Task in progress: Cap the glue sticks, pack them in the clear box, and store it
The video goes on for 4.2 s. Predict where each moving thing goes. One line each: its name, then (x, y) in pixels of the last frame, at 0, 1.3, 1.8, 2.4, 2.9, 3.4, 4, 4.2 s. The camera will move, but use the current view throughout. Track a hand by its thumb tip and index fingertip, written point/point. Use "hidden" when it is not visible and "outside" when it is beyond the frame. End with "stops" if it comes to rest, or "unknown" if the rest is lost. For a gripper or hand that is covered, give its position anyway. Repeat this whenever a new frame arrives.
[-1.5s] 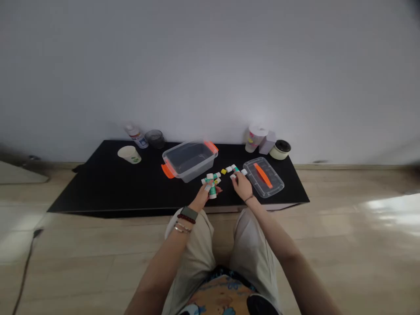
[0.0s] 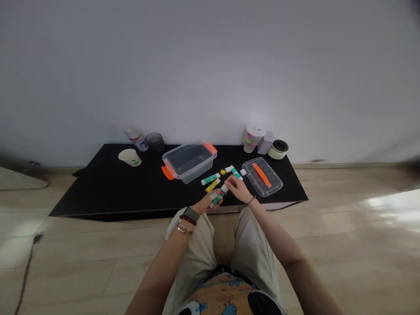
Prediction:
green and white glue stick: (218, 198) (217, 200) (219, 200) (220, 199) (221, 195) (182, 153) (187, 166) (185, 169)
white glue cap: (225, 188) (223, 193) (225, 195) (225, 194) (225, 189) (178, 144) (187, 159) (186, 160)
left hand: (222, 190)/(226, 195) (223, 196)/(227, 194) (225, 196)/(227, 200) (225, 195)/(226, 199) (222, 194)/(221, 193) (185, 152)/(176, 145) (187, 165)/(184, 159) (189, 166)/(185, 164)
right hand: (225, 183)/(227, 186) (222, 187)/(223, 192) (222, 189)/(226, 195) (223, 188)/(226, 194) (226, 185)/(225, 190) (236, 202)/(235, 206) stops

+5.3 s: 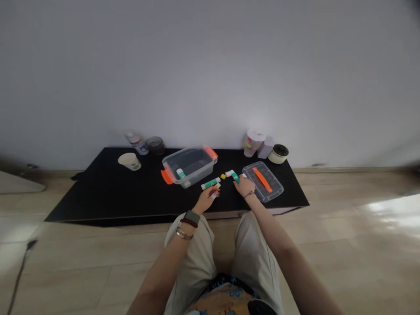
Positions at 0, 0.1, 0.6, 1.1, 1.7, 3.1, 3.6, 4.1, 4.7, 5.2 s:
green and white glue stick: (235, 176) (235, 175) (219, 182) (210, 187) (213, 189) (222, 193) (222, 195) (220, 198) (220, 199) (219, 202)
white glue cap: (244, 176) (244, 176) (244, 176) (242, 177) (220, 173) hidden hidden (226, 191) (226, 192) hidden
left hand: (221, 192)/(219, 191) (220, 192)/(219, 192) (216, 185)/(218, 184) (215, 183)/(213, 185) (217, 185)/(217, 188) (227, 194)/(225, 188) (228, 196)/(228, 193) (227, 196)/(230, 195) stops
right hand: (235, 182)/(240, 180) (235, 182)/(240, 180) (217, 190)/(221, 188) (241, 177)/(243, 174) (217, 172)/(218, 173) (227, 179)/(226, 185) (226, 183)/(227, 188) (225, 186)/(227, 191) (225, 185)/(226, 190) (222, 187)/(225, 192)

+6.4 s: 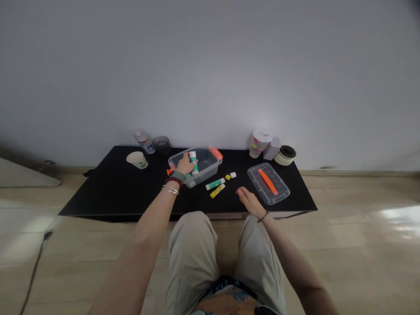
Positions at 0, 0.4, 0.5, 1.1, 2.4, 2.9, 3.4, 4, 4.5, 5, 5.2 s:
green and white glue stick: (194, 164) (195, 170) (195, 171) hidden (191, 173) stops
green and white glue stick: (215, 184) (215, 184) (215, 184) (215, 184) (218, 179) (224, 184) (222, 189) (225, 194) (229, 195) (229, 195) (229, 199)
white glue cap: (192, 155) (194, 165) (193, 165) hidden (190, 169) stops
white glue cap: (233, 175) (233, 175) (233, 175) (233, 175) (237, 172) (233, 172) (232, 179) hidden hidden (234, 189) (236, 194)
left hand: (196, 161)/(190, 155) (197, 172)/(193, 165) (197, 172)/(191, 165) (196, 161)/(195, 156) (217, 184)/(217, 178) (226, 186)/(226, 182) (225, 186)/(227, 190) (229, 194)/(229, 189) (232, 195)/(231, 193) (230, 196)/(229, 187) (232, 197)/(232, 201)
right hand: (239, 191)/(236, 196) (240, 194)/(238, 198) (240, 194)/(239, 199) (238, 197)/(239, 201) (235, 172)/(237, 170) (231, 173)/(232, 171) (228, 182)/(232, 179) (231, 181)/(235, 187) (233, 182)/(237, 190) (235, 180)/(239, 188) (234, 185)/(237, 191)

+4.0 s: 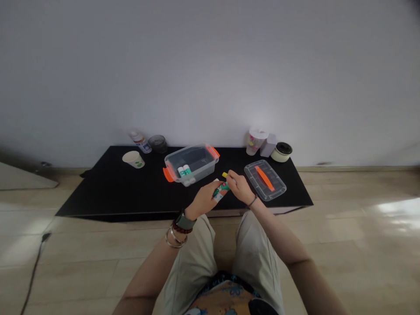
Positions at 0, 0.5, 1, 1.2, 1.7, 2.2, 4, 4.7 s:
green and white glue stick: (221, 191) (225, 192) (225, 192) (225, 196) (224, 197) (227, 193) (193, 168) (193, 168)
white glue cap: hidden hidden (230, 186) (232, 191) (232, 190) (232, 188) hidden (191, 164)
left hand: (225, 191)/(226, 186) (228, 192)/(228, 190) (226, 193)/(226, 184) (228, 194)/(228, 198) (229, 195)/(229, 193) (228, 194)/(228, 188) (197, 171)/(193, 166) (220, 181)/(221, 175)
right hand: (226, 178)/(231, 184) (229, 179)/(233, 187) (231, 178)/(235, 185) (230, 182)/(233, 188) (233, 181)/(232, 188) (233, 179)/(235, 187) (239, 196)/(237, 188) (235, 196)/(232, 192)

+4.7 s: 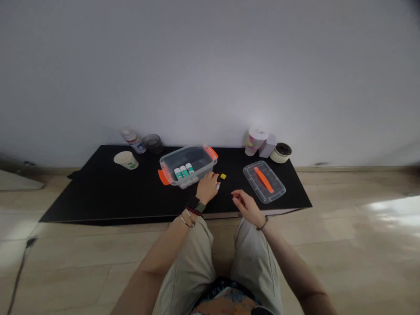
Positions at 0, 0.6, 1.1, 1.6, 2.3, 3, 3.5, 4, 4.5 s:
yellow glue cap: (223, 176) (223, 176) (229, 174) (224, 178) (225, 182) (222, 185) (222, 186) (221, 183) (223, 187)
left hand: (218, 183)/(219, 177) (212, 189)/(210, 186) (215, 187)/(214, 183) (219, 188)/(219, 184) (223, 187)/(224, 189) (223, 188)/(225, 186) (224, 190)/(224, 185) (224, 188)/(226, 187) (225, 191)/(226, 188)
right hand: (234, 199)/(231, 196) (223, 178)/(220, 172) (227, 174)/(231, 174) (222, 179)/(225, 178) (226, 179)/(225, 179) (223, 178)/(227, 182) (225, 179)/(226, 183) (222, 179)/(225, 182) (225, 182)/(228, 186)

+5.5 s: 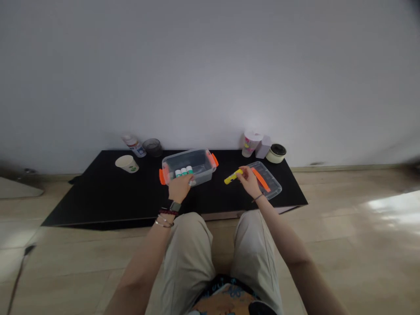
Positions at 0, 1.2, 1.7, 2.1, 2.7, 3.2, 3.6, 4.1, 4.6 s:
yellow glue stick: (232, 178) hidden (227, 188) (227, 188) (227, 188) (227, 188) (227, 188) (227, 188) hidden
yellow glue cap: (240, 172) hidden (226, 183) (226, 183) (226, 183) (226, 183) (226, 183) hidden hidden
clear box with orange latches: (189, 168) (220, 179) stops
clear lid with orange handle: (262, 180) (262, 180) (262, 180) (261, 180) (262, 180) (260, 164) (234, 165) (222, 174) (220, 178)
left hand: (190, 180)/(193, 178) (218, 196)/(221, 195) (217, 195)/(221, 194) (219, 195)/(221, 194) (221, 196)/(223, 189) (196, 181)/(196, 174) (192, 177)/(197, 173) (192, 178)/(196, 174) (195, 181)/(196, 175)

